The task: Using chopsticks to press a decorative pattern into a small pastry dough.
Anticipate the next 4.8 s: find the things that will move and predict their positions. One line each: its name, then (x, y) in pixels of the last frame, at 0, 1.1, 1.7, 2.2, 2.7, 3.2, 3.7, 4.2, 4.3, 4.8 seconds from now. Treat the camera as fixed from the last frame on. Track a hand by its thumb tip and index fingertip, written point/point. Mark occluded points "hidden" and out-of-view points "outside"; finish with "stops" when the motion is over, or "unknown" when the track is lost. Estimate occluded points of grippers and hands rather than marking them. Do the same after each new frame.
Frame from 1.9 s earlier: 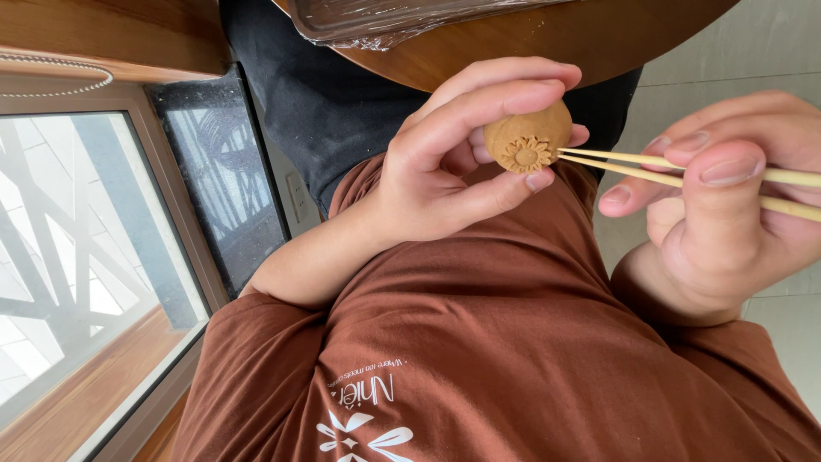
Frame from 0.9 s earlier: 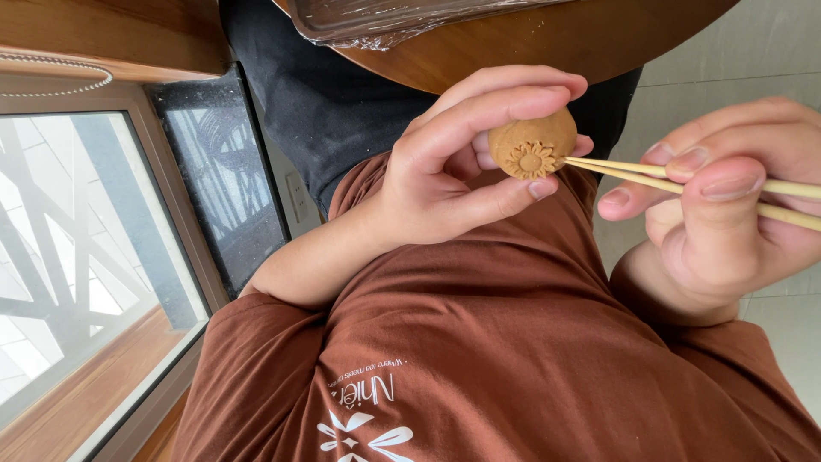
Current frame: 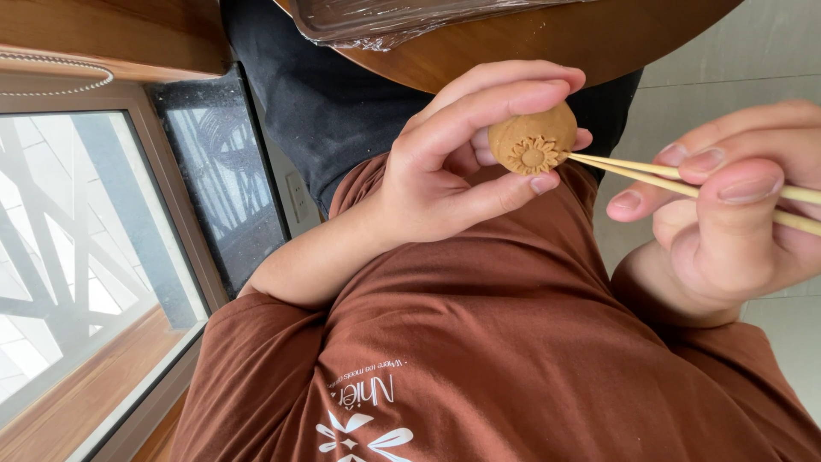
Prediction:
small tan dough ball with flower pattern: (532, 137) (531, 135) (526, 115) (484, 41) outside (551, 85) (560, 116) stops
pair of wooden chopsticks: (709, 190) (711, 191) (733, 177) outside outside outside (759, 207) (752, 204) (748, 202) (738, 198)
left hand: (557, 175)/(559, 96) (556, 173)/(557, 93) (544, 168)/(535, 55) (481, 75)/outside (484, 32)/outside (561, 147)/(561, 2) (576, 179)/(580, 34) (579, 178)/(582, 41) stops
right hand: (759, 170)/(698, 169) (761, 169)/(700, 172) (794, 154)/(723, 163) outside outside outside/(814, 112) (808, 197)/(767, 172) (784, 192)/(761, 165) (786, 189)/(756, 164) (780, 190)/(742, 160)

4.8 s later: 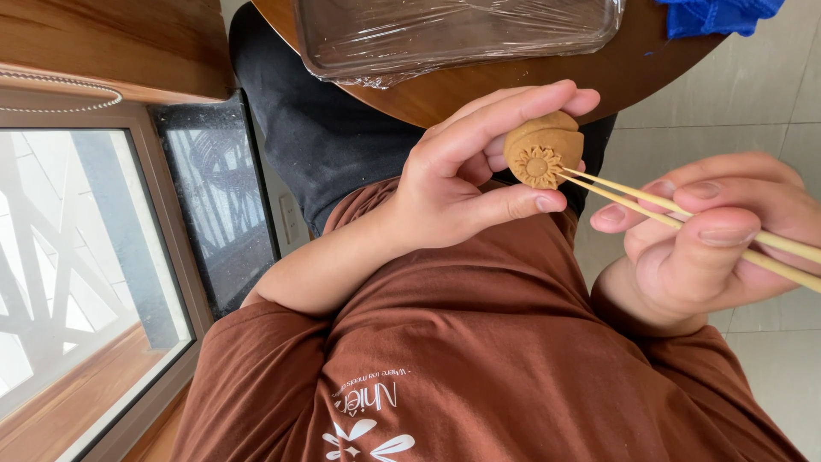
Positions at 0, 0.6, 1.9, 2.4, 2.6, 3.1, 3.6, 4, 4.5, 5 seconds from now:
small tan dough ball with flower pattern: (544, 149) (543, 150) (531, 129) (528, 127) (529, 129) (530, 132) stops
pair of wooden chopsticks: (703, 226) (698, 225) (717, 201) (708, 197) (701, 196) (697, 196) (693, 194) stops
left hand: (562, 204)/(562, 87) (561, 206)/(561, 89) (552, 184)/(544, 71) (557, 173)/(544, 87) (559, 174)/(545, 92) (564, 177)/(548, 93) stops
right hand: (737, 219)/(705, 192) (726, 217)/(700, 191) (764, 183)/(709, 179) (720, 162)/(678, 172) (715, 159)/(671, 171) (708, 158)/(669, 171) (704, 158)/(667, 171) stops

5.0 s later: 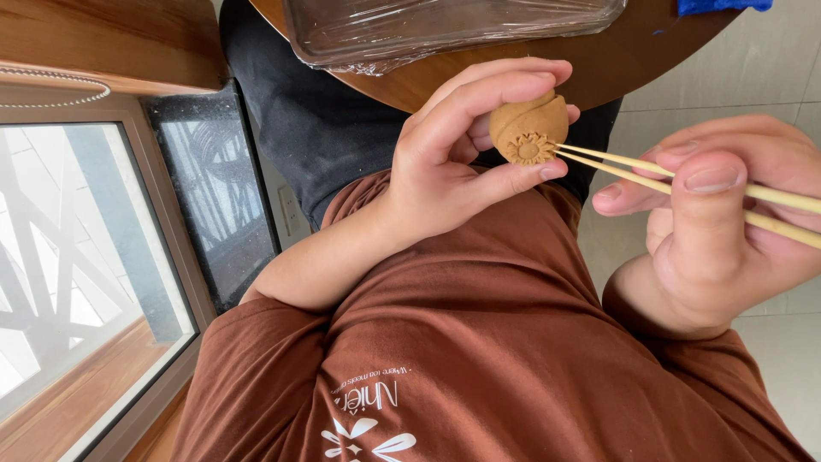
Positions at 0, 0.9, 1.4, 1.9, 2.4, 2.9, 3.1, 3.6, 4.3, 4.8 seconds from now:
small tan dough ball with flower pattern: (529, 127) (531, 141) (532, 146) (533, 149) (533, 150) (533, 147) (532, 146) (529, 143) (519, 95) (523, 90)
pair of wooden chopsticks: (700, 189) (707, 188) (709, 191) (708, 195) (707, 198) (709, 200) (709, 201) (712, 199) (820, 40) outside
left hand: (565, 175)/(545, 85) (568, 187)/(552, 97) (568, 195)/(554, 103) (569, 197)/(554, 105) (569, 197)/(554, 106) (570, 194)/(551, 103) (569, 192)/(552, 101) (567, 190)/(551, 97) (530, 135)/(525, 52) (525, 127)/(524, 52)
right hand: (713, 149)/(675, 162) (723, 154)/(685, 165) (730, 160)/(688, 171) (728, 166)/(682, 173) (723, 169)/(685, 178) (734, 182)/(689, 178) (740, 181)/(692, 179) (766, 174)/(702, 185) outside outside

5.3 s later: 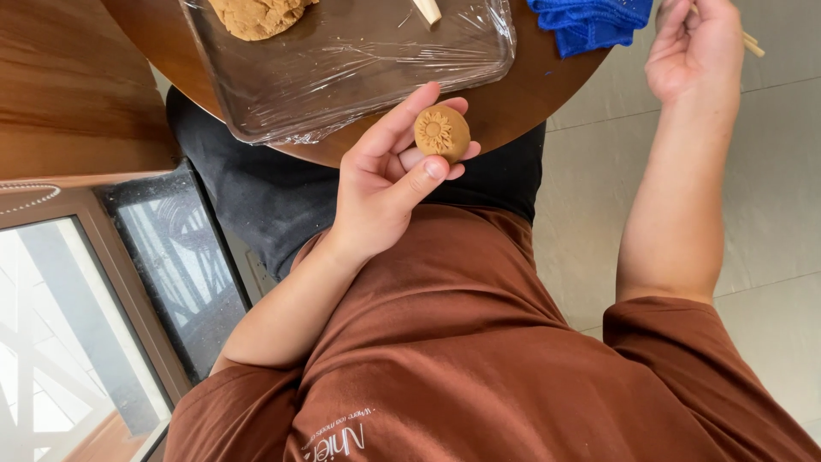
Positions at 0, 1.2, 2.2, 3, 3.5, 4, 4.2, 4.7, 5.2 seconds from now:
small tan dough ball with flower pattern: (441, 133) (441, 158) (447, 164) (445, 165) (443, 165) (427, 137) (431, 128) (440, 138) (440, 141)
pair of wooden chopsticks: (712, 18) (596, 229) (589, 234) (584, 232) (585, 231) (587, 198) (579, 186) stops
left hand: (444, 162)/(430, 87) (479, 202)/(441, 112) (484, 209)/(447, 118) (480, 210)/(446, 120) (480, 211)/(443, 122) (463, 173)/(426, 100) (467, 171)/(425, 86) (470, 178)/(434, 103) (474, 181)/(435, 108)
right hand: outside (596, 219)/(584, 196) (580, 219)/(578, 202) (571, 219)/(570, 201) (572, 217)/(564, 198) (576, 174)/(559, 172) (563, 153)/(551, 157) (573, 151)/(557, 159) (570, 156)/(553, 163)

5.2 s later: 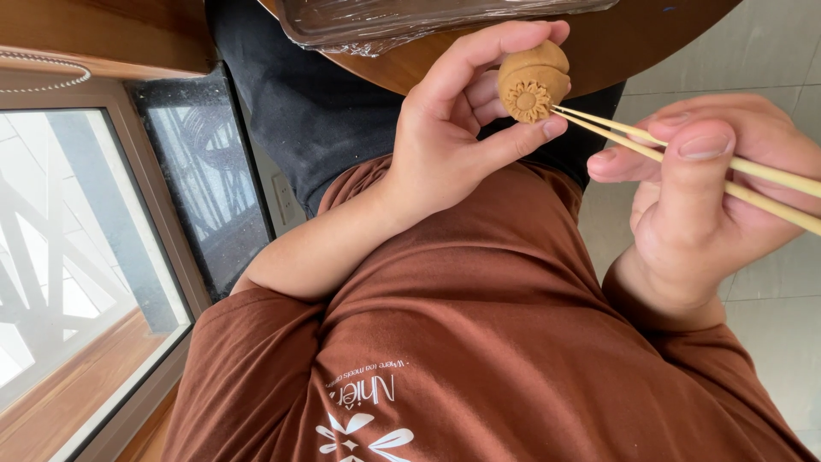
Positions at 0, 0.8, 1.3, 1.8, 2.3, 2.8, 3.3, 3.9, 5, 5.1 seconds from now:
small tan dough ball with flower pattern: (534, 81) (533, 86) (533, 88) (535, 90) (536, 96) (536, 99) (537, 104) (538, 103) (534, 101) (533, 96)
left hand: (562, 137)/(540, 36) (561, 142)/(541, 41) (560, 144)/(539, 46) (558, 148)/(537, 48) (558, 155)/(538, 54) (559, 160)/(540, 59) (559, 166)/(544, 61) (560, 164)/(545, 60) (562, 157)/(541, 59) (559, 155)/(539, 50)
right hand: (711, 121)/(668, 128) (698, 116)/(654, 128) (690, 118)/(656, 127) (694, 120)/(656, 131) (697, 124)/(656, 138) (700, 128)/(663, 141) (701, 131)/(664, 144) (701, 129)/(658, 148) (728, 132)/(677, 154) (741, 131)/(689, 149)

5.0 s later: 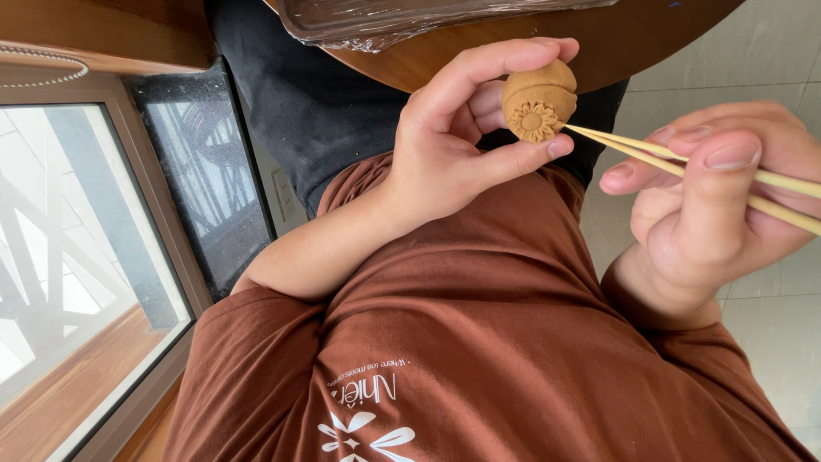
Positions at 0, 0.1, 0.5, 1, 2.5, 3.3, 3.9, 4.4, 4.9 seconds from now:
small tan dough ball with flower pattern: (539, 99) (538, 94) (529, 63) (528, 39) (546, 94) (544, 96) (540, 92) (538, 74) (542, 84)
pair of wooden chopsticks: (711, 175) (719, 171) (811, 84) outside (703, 203) (695, 200) (707, 203) (711, 163) (704, 165)
left hand: (566, 157)/(547, 56) (564, 154)/(545, 46) (539, 111)/(526, 0) (524, 76)/outside (570, 155)/(551, 52) (567, 156)/(550, 55) (565, 149)/(541, 52) (563, 128)/(553, 16) (565, 135)/(560, 39)
right hand: (738, 132)/(684, 154) (752, 131)/(696, 148) outside outside (710, 172)/(684, 159) (688, 166)/(656, 154) (712, 174)/(683, 161) (717, 121)/(679, 128) (714, 123)/(672, 134)

